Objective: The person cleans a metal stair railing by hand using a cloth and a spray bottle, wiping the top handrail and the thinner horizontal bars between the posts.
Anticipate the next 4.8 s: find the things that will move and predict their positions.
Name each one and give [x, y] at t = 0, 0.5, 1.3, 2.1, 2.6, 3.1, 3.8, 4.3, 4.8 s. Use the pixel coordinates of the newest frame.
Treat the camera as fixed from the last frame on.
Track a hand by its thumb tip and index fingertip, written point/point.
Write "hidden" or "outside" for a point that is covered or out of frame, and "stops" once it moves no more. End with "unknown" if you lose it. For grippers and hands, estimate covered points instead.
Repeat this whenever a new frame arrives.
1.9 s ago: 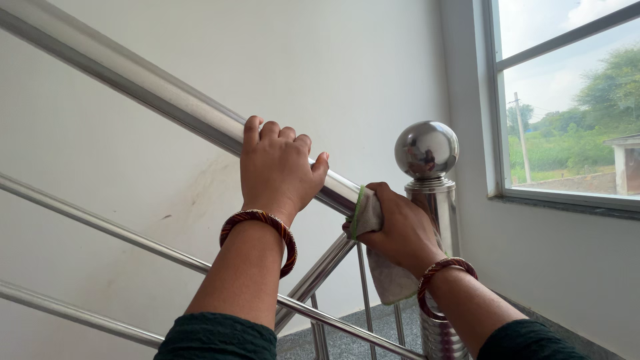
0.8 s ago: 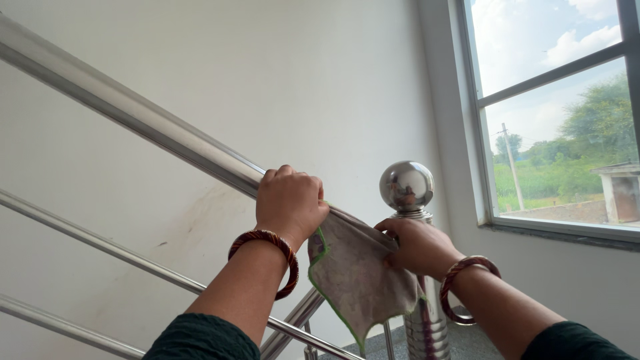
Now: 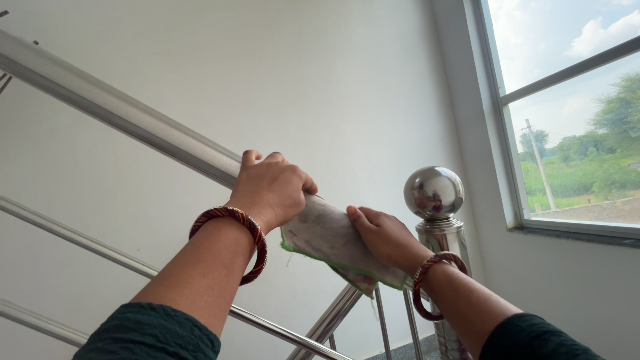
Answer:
grey cloth with green edging: [338, 242] [347, 248] [365, 254] [325, 239] [220, 269] [319, 359] outside outside outside
left hand: [292, 183]/[314, 197] [329, 208]/[297, 188] [393, 243]/[390, 253] [342, 211]/[314, 206] [239, 252]/[231, 249] [321, 327]/[298, 347] outside outside outside
right hand: [352, 209]/[350, 217] [370, 228]/[371, 230] [416, 212]/[410, 185] [426, 225]/[411, 184] [379, 316]/[370, 290] outside outside outside outside

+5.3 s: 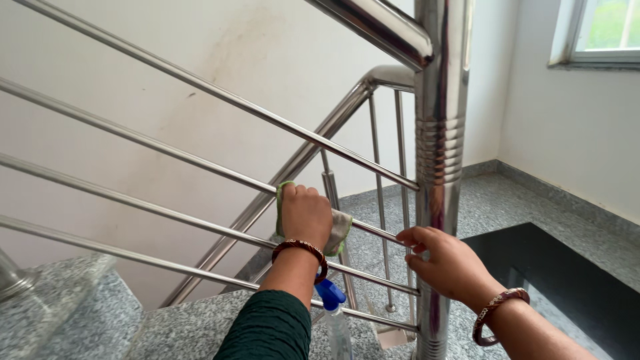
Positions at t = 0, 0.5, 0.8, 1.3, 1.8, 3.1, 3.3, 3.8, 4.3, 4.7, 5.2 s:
grey cloth with green edging: [322, 222] [383, 243] [392, 240] [310, 214] [263, 235] [379, 284] [379, 287] [340, 275] [305, 277] [314, 303] [360, 315]
clear spray bottle with blue nozzle: [336, 322] [336, 322] [336, 322] [336, 322] [341, 338] [435, 309] [436, 312] [415, 320] [416, 343] [437, 347] [452, 330]
left hand: [321, 205]/[315, 210] [396, 235]/[390, 237] [404, 247]/[395, 240] [300, 208]/[304, 204] [237, 241]/[263, 225] [386, 283]/[371, 281] [389, 281]/[383, 280] [330, 269]/[330, 268] [289, 302]/[312, 271] [309, 310]/[318, 286] [370, 325]/[364, 308]
right hand: [406, 259]/[400, 240] [438, 278]/[433, 261] [437, 285]/[426, 269] [367, 303]/[359, 274] [325, 314]/[323, 283] [428, 283]/[427, 269] [418, 273]/[425, 264] [393, 274]/[393, 262] [393, 287]/[396, 278] [415, 291]/[417, 276] [437, 299]/[438, 284]

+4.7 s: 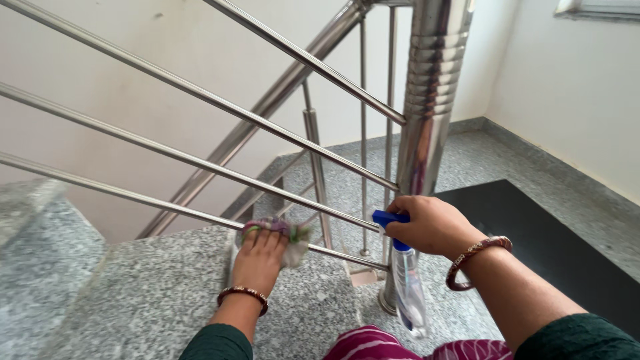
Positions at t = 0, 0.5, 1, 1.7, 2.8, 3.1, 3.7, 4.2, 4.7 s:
grey cloth with green edging: [285, 240] [332, 254] [342, 265] [328, 256] [273, 249] [273, 248] [271, 242] [190, 223] [184, 217]
clear spray bottle with blue nozzle: [405, 277] [422, 273] [432, 262] [386, 251] [313, 253] [312, 255] [311, 257] [308, 258] [256, 248]
left hand: [280, 247]/[291, 224] [341, 263]/[336, 248] [376, 267]/[380, 265] [337, 258]/[335, 255] [300, 243]/[285, 241] [300, 240]/[283, 243] [275, 240]/[282, 235] [195, 213]/[183, 214] [199, 200]/[180, 219]
right hand: [389, 228]/[392, 215] [410, 237]/[411, 224] [428, 236]/[424, 223] [379, 222]/[379, 211] [311, 224]/[310, 208] [308, 225]/[306, 210] [309, 227]/[307, 209] [304, 226]/[303, 214] [259, 211]/[260, 198]

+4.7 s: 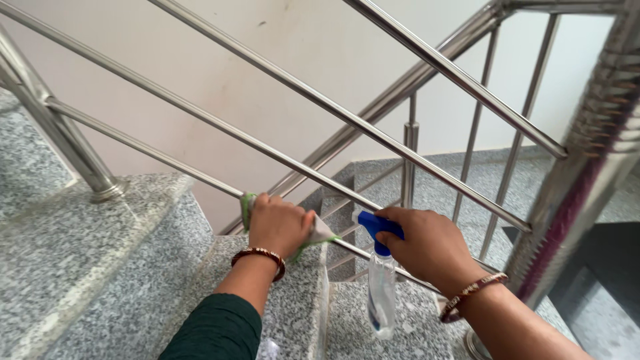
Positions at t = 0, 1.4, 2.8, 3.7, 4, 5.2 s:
grey cloth with green edging: [295, 226] [148, 161] [173, 139] [78, 78] [58, 61] [181, 86]
clear spray bottle with blue nozzle: [381, 280] [323, 251] hidden hidden hidden hidden
left hand: [311, 212]/[290, 228] [153, 148]/[132, 150] [129, 90]/[149, 121] [75, 24]/[64, 37] [46, 10]/[30, 7] [162, 40]/[177, 54]
right hand: [381, 237]/[379, 221] [314, 161]/[312, 153] [239, 83]/[250, 58] [249, 77]/[253, 61] [250, 77]/[251, 57] [245, 79]/[247, 58]

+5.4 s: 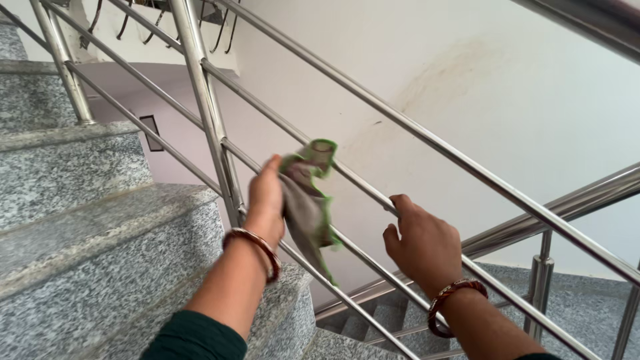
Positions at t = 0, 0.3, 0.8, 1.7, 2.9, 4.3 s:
grey cloth with green edging: [308, 200] [255, 159] [331, 155] [309, 179] [236, 139] [278, 140]
left hand: [273, 154]/[292, 161] [203, 102]/[228, 92] [351, 142]/[345, 131] [325, 124]/[305, 153] [245, 78]/[239, 79] [256, 48]/[261, 76]
right hand: [393, 225]/[396, 207] [394, 227]/[397, 208] [391, 225]/[395, 206] [391, 226]/[394, 207] [335, 196]/[356, 196] [384, 145]/[400, 125]

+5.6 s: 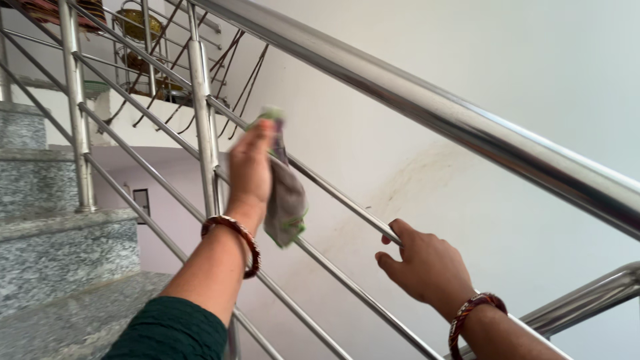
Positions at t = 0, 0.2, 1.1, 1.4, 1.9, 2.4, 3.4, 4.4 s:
grey cloth with green edging: [282, 185] [305, 176] [206, 120] [231, 135] [242, 145] [256, 151] [315, 195] [348, 220]
left hand: [274, 127]/[284, 139] [342, 183]/[338, 190] [242, 117]/[238, 113] [257, 120]/[257, 127] [284, 127]/[268, 156] [313, 146]/[288, 174] [367, 189]/[351, 218] [403, 211]/[383, 250]
right hand: [382, 257]/[393, 246] [382, 254]/[395, 246] [315, 217]/[336, 189] [318, 215]/[338, 188] [301, 213]/[337, 194] [317, 220]/[338, 188] [399, 276]/[408, 237] [447, 319]/[454, 295]

